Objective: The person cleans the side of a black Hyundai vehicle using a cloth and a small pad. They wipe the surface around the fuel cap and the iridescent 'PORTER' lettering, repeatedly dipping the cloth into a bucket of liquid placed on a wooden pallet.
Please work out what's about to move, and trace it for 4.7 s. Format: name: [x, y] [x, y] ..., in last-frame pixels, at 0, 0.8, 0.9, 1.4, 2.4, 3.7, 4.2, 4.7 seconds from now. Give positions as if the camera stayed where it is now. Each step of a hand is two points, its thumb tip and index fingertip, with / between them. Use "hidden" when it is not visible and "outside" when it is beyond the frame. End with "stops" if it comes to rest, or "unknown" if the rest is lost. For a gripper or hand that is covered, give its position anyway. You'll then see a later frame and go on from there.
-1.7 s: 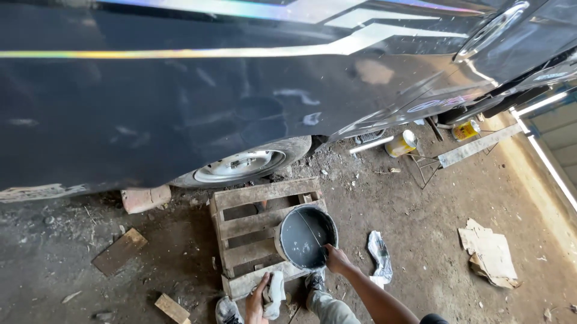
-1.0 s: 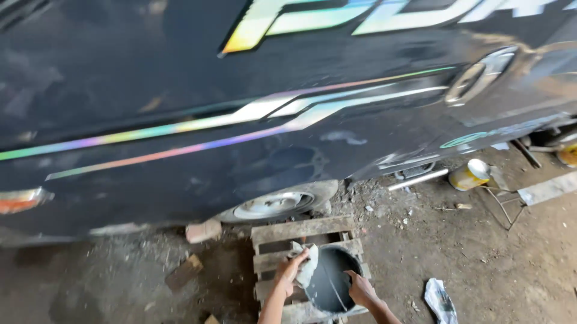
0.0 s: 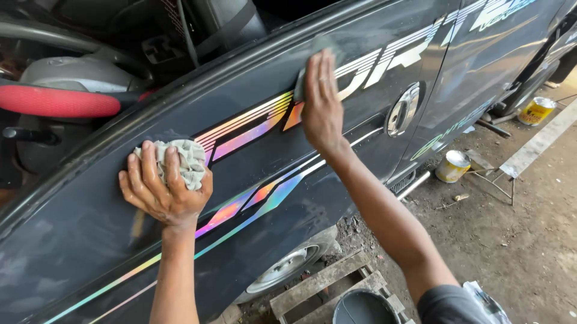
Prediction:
small dark grey sanding pad: [315, 65] [331, 59] [311, 64] [314, 62] [366, 59] [320, 75] [344, 71] [330, 60]
right hand: [336, 84]/[331, 51] [330, 83]/[333, 44] [330, 88]/[329, 49] [336, 81]/[327, 48] [363, 59]/[364, 53] [321, 80]/[320, 55] [331, 80]/[331, 54] [330, 71]/[328, 49]

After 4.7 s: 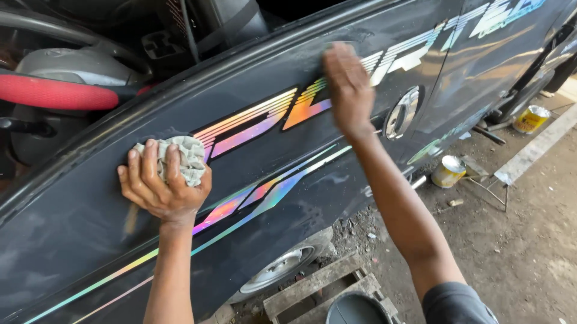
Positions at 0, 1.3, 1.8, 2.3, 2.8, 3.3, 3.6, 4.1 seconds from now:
small dark grey sanding pad: [337, 63] [346, 73] [355, 71] [360, 77] [355, 79] [353, 75] [359, 64] [307, 68]
right hand: [337, 73]/[336, 51] [353, 75]/[347, 55] [358, 67]/[350, 56] [358, 76]/[353, 66] [358, 77]/[353, 66] [354, 73]/[349, 62] [354, 72]/[351, 51] [312, 75]/[310, 51]

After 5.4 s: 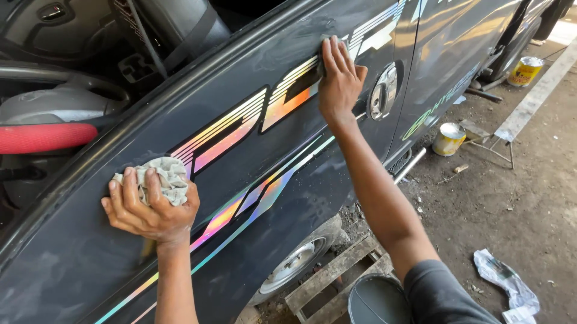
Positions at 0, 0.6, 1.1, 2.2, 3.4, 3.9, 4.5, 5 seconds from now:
small dark grey sanding pad: [332, 57] [313, 58] [313, 53] [288, 68] [290, 67] [307, 53] [291, 65] [296, 60]
right hand: [313, 63]/[316, 39] [304, 64]/[305, 39] [304, 64]/[297, 38] [300, 83]/[279, 54] [307, 75]/[286, 46] [311, 67]/[300, 37] [310, 76]/[285, 48] [307, 76]/[284, 46]

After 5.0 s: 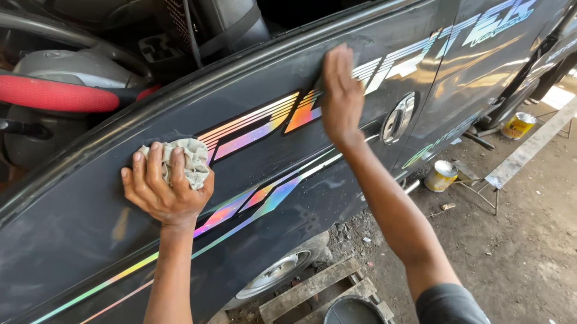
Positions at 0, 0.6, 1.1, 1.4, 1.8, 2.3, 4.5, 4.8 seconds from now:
crumpled light grey cloth: [182, 162] [183, 161] [183, 160] [185, 161] [185, 160] [185, 157] [305, 130] [154, 159]
small dark grey sanding pad: [334, 68] [325, 79] [332, 71] [323, 81] [326, 75] [351, 67] outside hidden
left hand: [199, 157]/[177, 149] [197, 156]/[177, 149] [197, 156]/[177, 147] [198, 156]/[179, 148] [200, 157]/[179, 148] [198, 157]/[179, 146] [324, 130]/[314, 94] [157, 151]/[141, 145]
right hand: [342, 86]/[327, 54] [342, 84]/[324, 56] [339, 87]/[328, 52] [327, 95]/[317, 63] [336, 84]/[325, 58] [351, 77]/[353, 44] outside outside

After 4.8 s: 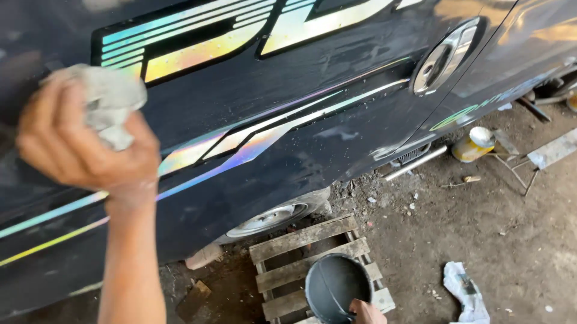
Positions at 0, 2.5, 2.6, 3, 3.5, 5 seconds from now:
crumpled light grey cloth: [104, 102] [400, 59] [363, 86] [103, 72] [99, 64] [92, 65]
small dark grey sanding pad: hidden hidden hidden [392, 81] [340, 74] [365, 74]
left hand: [109, 91]/[80, 80] [411, 65]/[424, 56] [394, 93]/[396, 84] [128, 91]/[94, 58] [98, 58]/[94, 40] [91, 64]/[85, 43]

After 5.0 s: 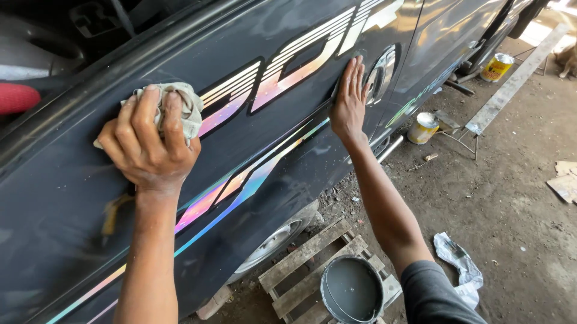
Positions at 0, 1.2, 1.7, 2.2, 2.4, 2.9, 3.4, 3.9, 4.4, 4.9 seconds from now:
crumpled light grey cloth: [171, 112] [169, 110] [170, 109] [171, 110] [171, 112] [169, 108] [163, 108] [174, 112] [157, 113] [159, 114]
small dark grey sanding pad: [346, 77] [358, 98] [345, 87] [346, 80] [360, 87] [351, 200] [347, 203] [359, 70] [325, 90] [329, 96]
left hand: [169, 111]/[166, 96] [165, 110]/[164, 98] [169, 111]/[165, 98] [169, 111]/[165, 97] [167, 113]/[164, 98] [167, 111]/[163, 95] [161, 116]/[155, 94] [175, 116]/[171, 102] [152, 120]/[148, 110] [158, 119]/[149, 105]
right hand: [342, 91]/[355, 58] [360, 101]/[367, 95] [342, 93]/[348, 92] [341, 99]/[344, 74] [355, 99]/[362, 76] [354, 205]/[358, 197] [344, 203]/[341, 193] [353, 79]/[360, 60] [329, 91]/[318, 78] [318, 98]/[310, 78]

